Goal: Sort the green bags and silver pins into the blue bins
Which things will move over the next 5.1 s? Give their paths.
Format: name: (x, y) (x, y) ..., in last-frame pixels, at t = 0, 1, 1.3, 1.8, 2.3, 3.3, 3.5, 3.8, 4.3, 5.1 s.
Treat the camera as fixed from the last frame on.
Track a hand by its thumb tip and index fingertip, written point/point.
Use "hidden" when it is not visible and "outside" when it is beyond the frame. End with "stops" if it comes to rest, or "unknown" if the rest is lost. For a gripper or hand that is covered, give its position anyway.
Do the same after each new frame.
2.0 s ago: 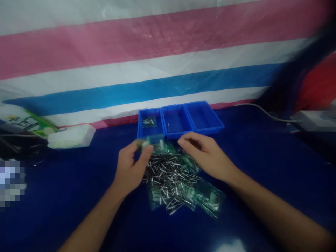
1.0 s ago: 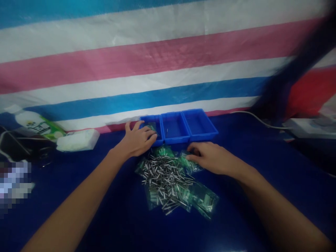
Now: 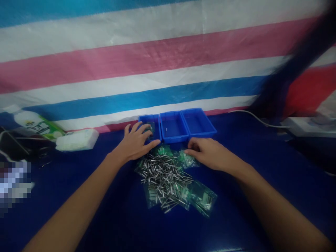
small green plastic bag: (187, 159) (174, 152) (166, 149) (164, 151) (166, 154) (164, 153) (163, 153) (164, 152) (164, 151) (154, 134)
left hand: (159, 142)/(153, 137) (172, 157)/(169, 160) (165, 156)/(163, 160) (163, 158)/(161, 166) (165, 164)/(163, 167) (166, 160)/(164, 164) (166, 159)/(166, 161) (167, 160)/(166, 161) (167, 158)/(166, 160) (155, 137)/(151, 122)
right hand: (185, 150)/(190, 151) (174, 150)/(174, 148) (165, 161)/(171, 164) (166, 160)/(166, 157) (167, 162)/(169, 163) (165, 156)/(165, 157) (166, 157)/(169, 161) (167, 156)/(174, 163) (167, 155)/(174, 162) (182, 158)/(184, 160)

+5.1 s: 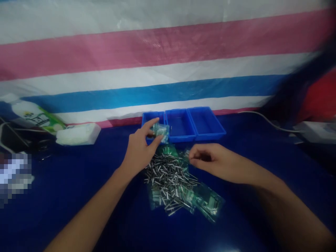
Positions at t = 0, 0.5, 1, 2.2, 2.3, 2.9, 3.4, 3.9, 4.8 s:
small green plastic bag: (161, 132) (154, 127) (154, 130) (154, 134) stops
small green plastic bag: (184, 157) (184, 157) (192, 152) (194, 144) (191, 145) (181, 154) (179, 152) (180, 153) (182, 150)
left hand: (161, 136)/(157, 119) (156, 133)/(156, 135) (161, 136)/(158, 136) (163, 138)/(160, 127) (167, 142)/(169, 133) (172, 152)/(171, 158) (172, 153)/(165, 164) (171, 153)/(165, 164) (168, 151)/(166, 160)
right hand: (190, 160)/(191, 162) (191, 159)/(197, 150) (190, 158)/(202, 158) (189, 147)/(200, 149) (189, 149)/(195, 147) (178, 160)/(182, 163) (176, 160)/(184, 167) (175, 160)/(186, 167) (178, 153)/(183, 158)

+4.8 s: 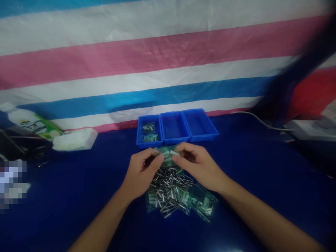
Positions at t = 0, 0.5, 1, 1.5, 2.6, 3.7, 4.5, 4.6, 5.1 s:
small green plastic bag: (167, 154) (172, 149) (155, 120) (178, 136) (186, 132) stops
dark green plastic bag: (149, 127) (149, 127) hidden hidden (150, 124) (150, 117) (151, 129) stops
left hand: (162, 154)/(160, 163) (153, 123)/(154, 123) (156, 122)/(150, 110) (171, 134)/(165, 125) (145, 126)/(146, 125) (146, 117)/(150, 113) (145, 127)/(153, 128) stops
right hand: (171, 156)/(177, 160) (176, 149)/(183, 155) (179, 139)/(176, 135) (178, 143)/(176, 141) (186, 134)/(187, 140) stops

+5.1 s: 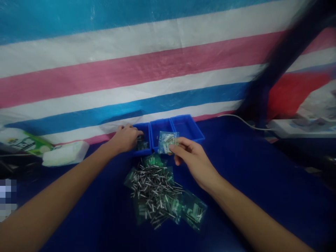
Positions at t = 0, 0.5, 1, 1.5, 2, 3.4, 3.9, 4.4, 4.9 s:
small green plastic bag: (168, 143) (165, 148) (136, 134) (142, 139) (143, 140) (137, 140) stops
small green plastic bag: (193, 211) (193, 211) (193, 211) (193, 210) (196, 207) (159, 166) (155, 159) stops
left hand: (134, 138)/(143, 135) (165, 165)/(167, 138) (138, 139)/(135, 131) (143, 140)/(145, 135) (136, 139)/(140, 137) (157, 171)/(155, 173) (152, 167)/(150, 172) (148, 164)/(141, 178) (150, 164)/(151, 165)
right hand: (169, 145)/(171, 150) (163, 152)/(163, 153) (169, 165)/(167, 169) (186, 205)/(194, 193) (192, 193)/(195, 195) (165, 152)/(168, 156) (155, 168)/(160, 173) (154, 171)/(162, 177) (155, 165)/(161, 170)

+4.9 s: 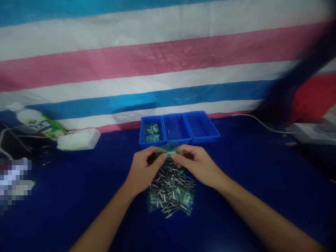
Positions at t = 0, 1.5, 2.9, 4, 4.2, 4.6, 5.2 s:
small green plastic bag: (169, 150) (153, 127) stops
left hand: (166, 154)/(166, 155) (148, 118)/(152, 116) (147, 148)/(151, 146) (160, 156)/(161, 155) (161, 156)/(162, 155) (164, 158)/(165, 161) (164, 158)/(165, 162)
right hand: (172, 155)/(176, 161) (177, 150)/(176, 154) (172, 159)/(166, 154) (175, 163)/(169, 147) (171, 159)/(169, 146) (169, 158)/(168, 158) (170, 157)/(170, 162)

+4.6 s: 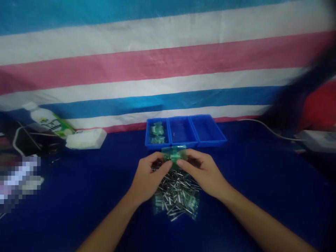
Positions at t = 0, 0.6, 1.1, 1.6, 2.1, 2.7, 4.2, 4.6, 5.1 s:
bright green plastic bag: (174, 155) (175, 156) (175, 156) (174, 153) (174, 154) (172, 165) (160, 128) stops
left hand: (172, 161)/(171, 163) (172, 161)/(172, 165) (171, 160)/(170, 151) (169, 158)/(171, 152) (164, 158)/(167, 148) (172, 162)/(164, 177) (156, 127)/(157, 124) (151, 128)/(157, 124) (152, 149)/(156, 143)
right hand: (177, 161)/(175, 160) (178, 160)/(177, 164) (177, 158)/(182, 166) (179, 156)/(177, 154) (177, 159)/(177, 160) (177, 164)/(175, 165) (182, 162)/(182, 160) (186, 172)/(188, 162) (187, 161)/(190, 163)

